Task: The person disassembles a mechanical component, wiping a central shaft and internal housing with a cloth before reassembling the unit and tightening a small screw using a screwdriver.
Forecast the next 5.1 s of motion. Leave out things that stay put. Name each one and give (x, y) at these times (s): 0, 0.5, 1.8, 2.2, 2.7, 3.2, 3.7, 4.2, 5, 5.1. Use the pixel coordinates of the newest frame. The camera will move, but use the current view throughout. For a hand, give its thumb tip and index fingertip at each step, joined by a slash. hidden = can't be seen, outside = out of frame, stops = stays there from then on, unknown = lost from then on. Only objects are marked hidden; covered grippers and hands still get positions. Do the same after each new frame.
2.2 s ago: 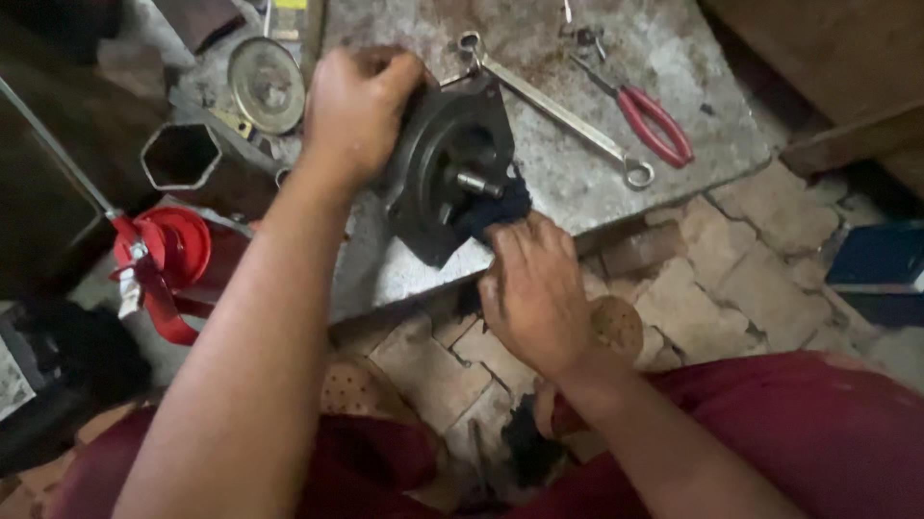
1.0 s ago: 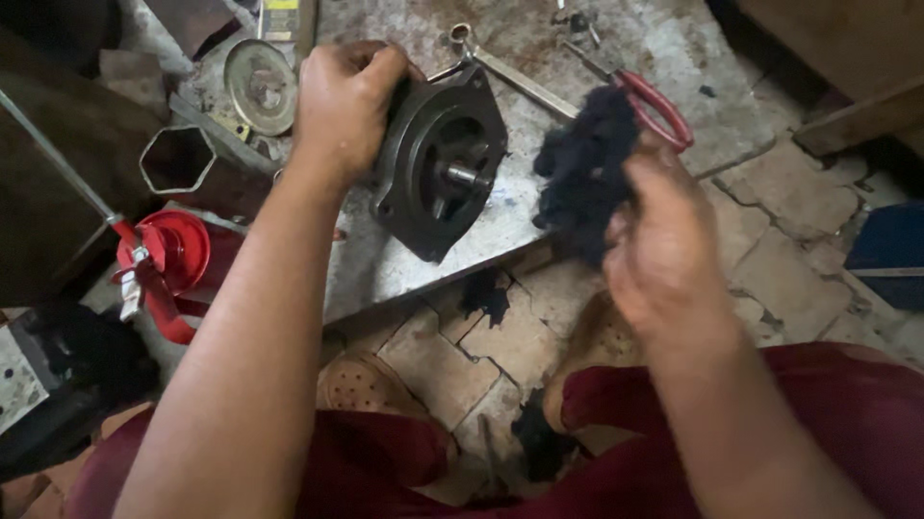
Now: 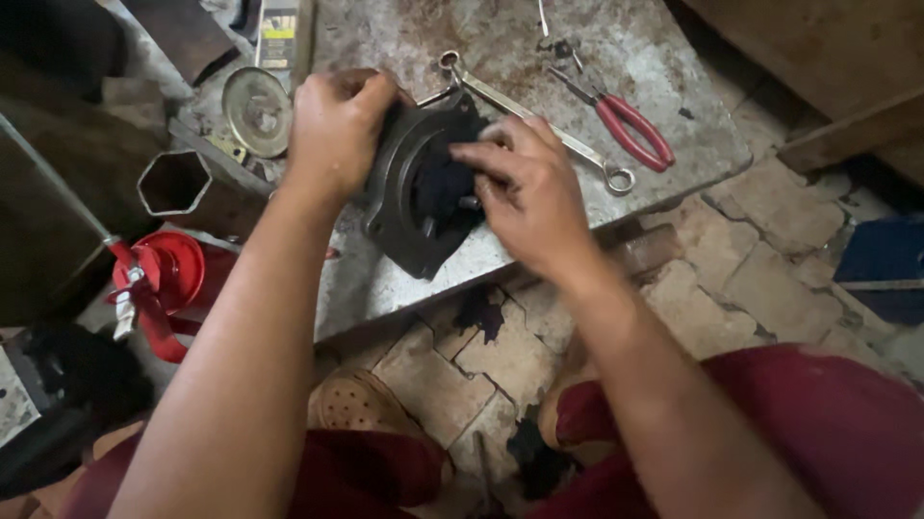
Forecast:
dark blue wiping cloth: (445, 179) (475, 182) (451, 193) (456, 201) (439, 199) (446, 203) (477, 189) (475, 211) (479, 201) (480, 205)
right hand: (483, 176)/(457, 145) (497, 187)/(490, 156) (434, 288)/(429, 266) (449, 293)/(446, 252) (410, 316)/(406, 263) (453, 250)/(457, 232) (466, 236)/(478, 195) (448, 263)/(454, 226) (434, 276)/(436, 211) (429, 279)/(435, 211)

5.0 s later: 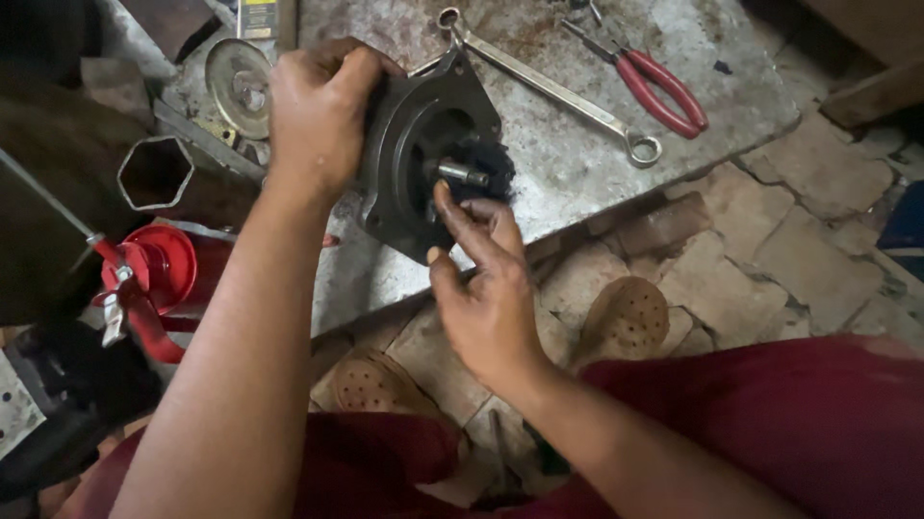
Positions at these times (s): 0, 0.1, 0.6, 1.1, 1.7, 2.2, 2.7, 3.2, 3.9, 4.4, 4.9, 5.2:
dark blue wiping cloth: (484, 170) (485, 175) (497, 173) (497, 176) (495, 180) (470, 133) (496, 170) (495, 166) (470, 189) (490, 177) (494, 171) (495, 169)
right hand: (437, 255)/(436, 184) (432, 259)/(435, 183) (482, 252)/(450, 190) (491, 246)/(463, 195) (464, 265)/(450, 198) (487, 174)/(479, 132) (466, 226)/(453, 192) (455, 212)/(451, 182) (444, 167)/(458, 149) (461, 230)/(447, 168) (455, 195)/(450, 176) (454, 202)/(452, 188)

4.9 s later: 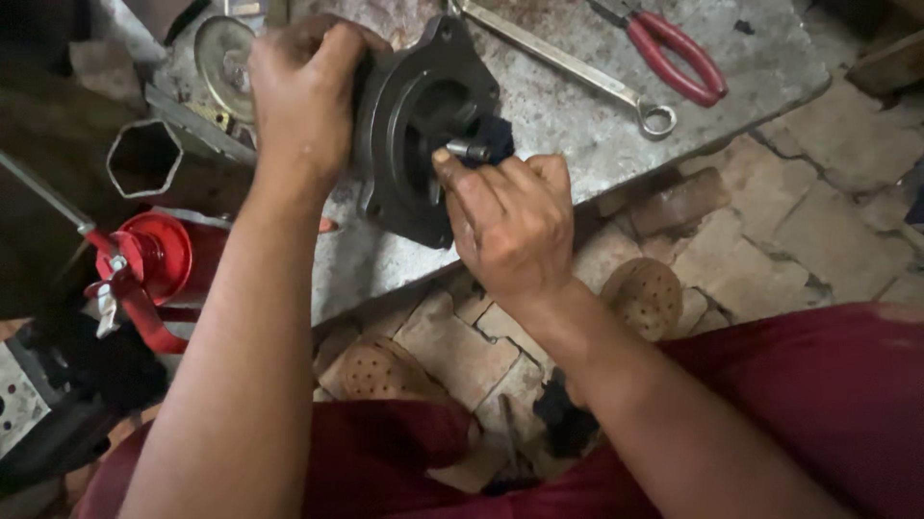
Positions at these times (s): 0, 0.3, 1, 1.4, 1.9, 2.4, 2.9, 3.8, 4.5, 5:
dark blue wiping cloth: (491, 141) (492, 139) (482, 112) (480, 171) (467, 176) (493, 148) (486, 144) (417, 185) (460, 204) (450, 214)
left hand: (351, 35)/(376, 46) (341, 33)/(371, 44) (339, 30)/(371, 45) (343, 29)/(372, 45) (333, 31)/(367, 43) (339, 37)/(373, 50) (340, 31)/(369, 43) (336, 31)/(370, 48) (318, 53)/(357, 55) (319, 57)/(359, 58)
right hand: (451, 170)/(443, 150) (450, 177)/(446, 162) (481, 154)/(467, 124) (457, 199)/(467, 164) (450, 221)/(429, 166) (495, 189)/(488, 158) (477, 181)/(466, 129) (439, 242)/(438, 193) (433, 193)/(455, 187) (418, 218)/(442, 191)

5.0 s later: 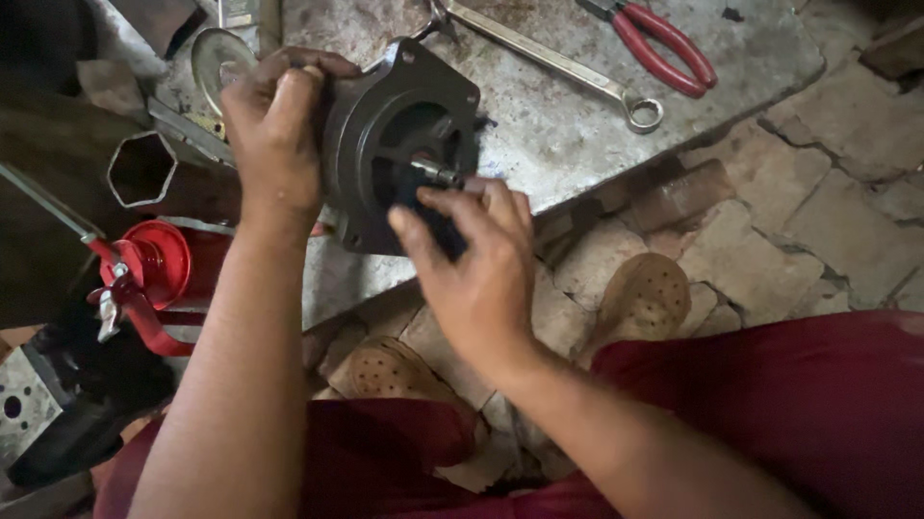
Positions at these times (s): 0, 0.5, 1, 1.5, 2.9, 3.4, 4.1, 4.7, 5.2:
dark blue wiping cloth: (436, 221) (439, 228) (444, 229) (447, 217) (449, 229) (440, 233) (423, 220) (465, 226) (434, 195)
right hand: (405, 226)/(428, 199) (418, 209)/(419, 179) (423, 204)/(422, 188) (410, 238)/(408, 185) (422, 212)/(411, 176) (436, 227)/(410, 182) (422, 232)/(411, 166) (451, 222)/(451, 195) (418, 211)/(417, 185)

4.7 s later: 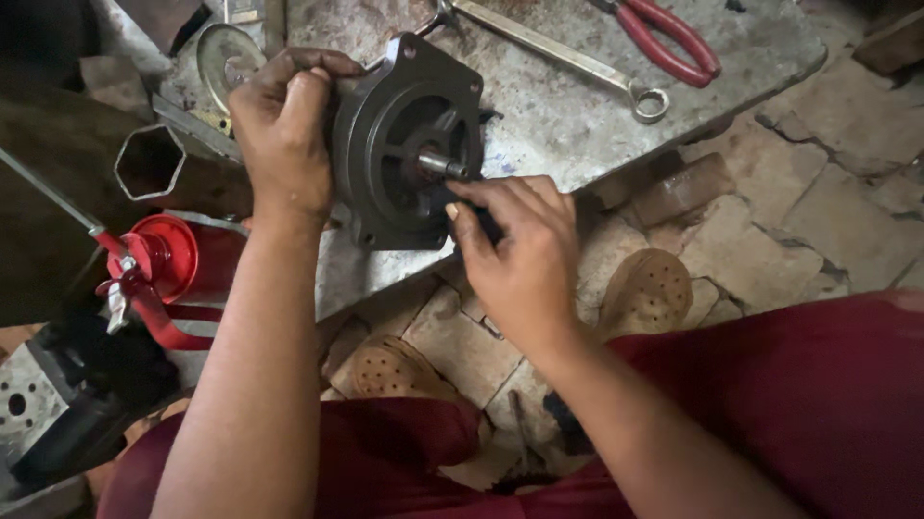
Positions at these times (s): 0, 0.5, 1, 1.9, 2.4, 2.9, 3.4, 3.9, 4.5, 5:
dark metal pump housing with shaft: (409, 141) (403, 141) (400, 142) (399, 140) (394, 142) (395, 145) (393, 146) (388, 146) (394, 149) (400, 143)
dark blue wiping cloth: (469, 218) (439, 186) (443, 199) (428, 209) (449, 181) (438, 193) (434, 185) (405, 173) (461, 157) (461, 187)
right hand: (456, 213)/(455, 187) (423, 202)/(423, 176) (422, 182)/(428, 161) (428, 194)/(431, 161) (462, 142)/(456, 128) (422, 196)/(419, 172) (434, 127)/(452, 120) (412, 167)/(401, 142) (434, 152)/(434, 127) (469, 168)/(457, 141)

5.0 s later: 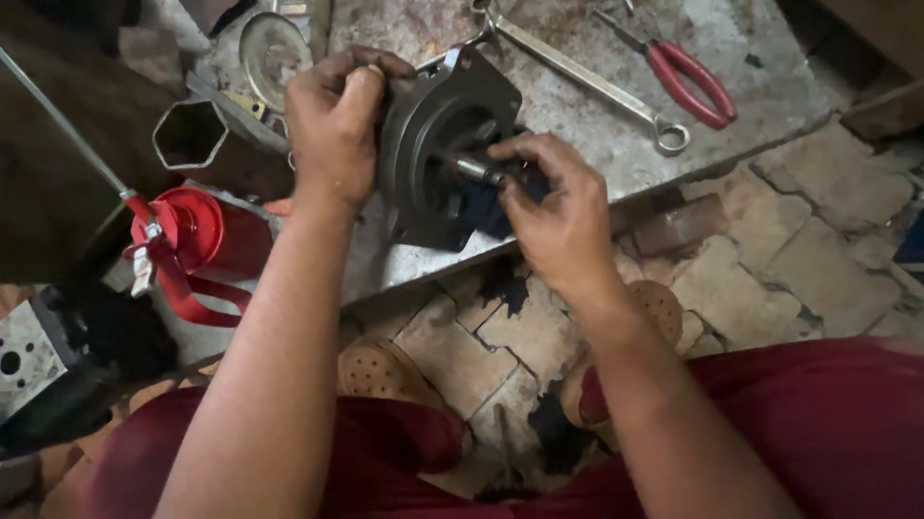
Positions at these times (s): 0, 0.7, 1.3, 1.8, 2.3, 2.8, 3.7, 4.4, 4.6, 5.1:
dark metal pump housing with shaft: (445, 148) (447, 145) (440, 145) (444, 141) (454, 139) (447, 139) (443, 139) (425, 147) (435, 157) (442, 158)
dark blue wiping cloth: (498, 198) (474, 217) (476, 167) (492, 195) (464, 198) (453, 194) (505, 127) (569, 70) (553, 78) (533, 155)
left hand: (371, 72)/(401, 74) (366, 70)/(398, 71) (364, 71)/(397, 69) (369, 65)/(400, 70) (392, 29)/(399, 48) (390, 44)/(410, 56) (373, 42)/(398, 56) (359, 56)/(372, 60) (442, 40)/(407, 62) (434, 102)/(424, 80)
right hand: (508, 181)/(502, 154) (481, 213)/(488, 191) (472, 190)/(478, 150) (457, 205)/(463, 191) (482, 219)/(479, 189) (464, 241)/(453, 203) (513, 153)/(512, 126) (575, 80)/(568, 30) (554, 70)/(552, 36) (512, 162)/(503, 128)

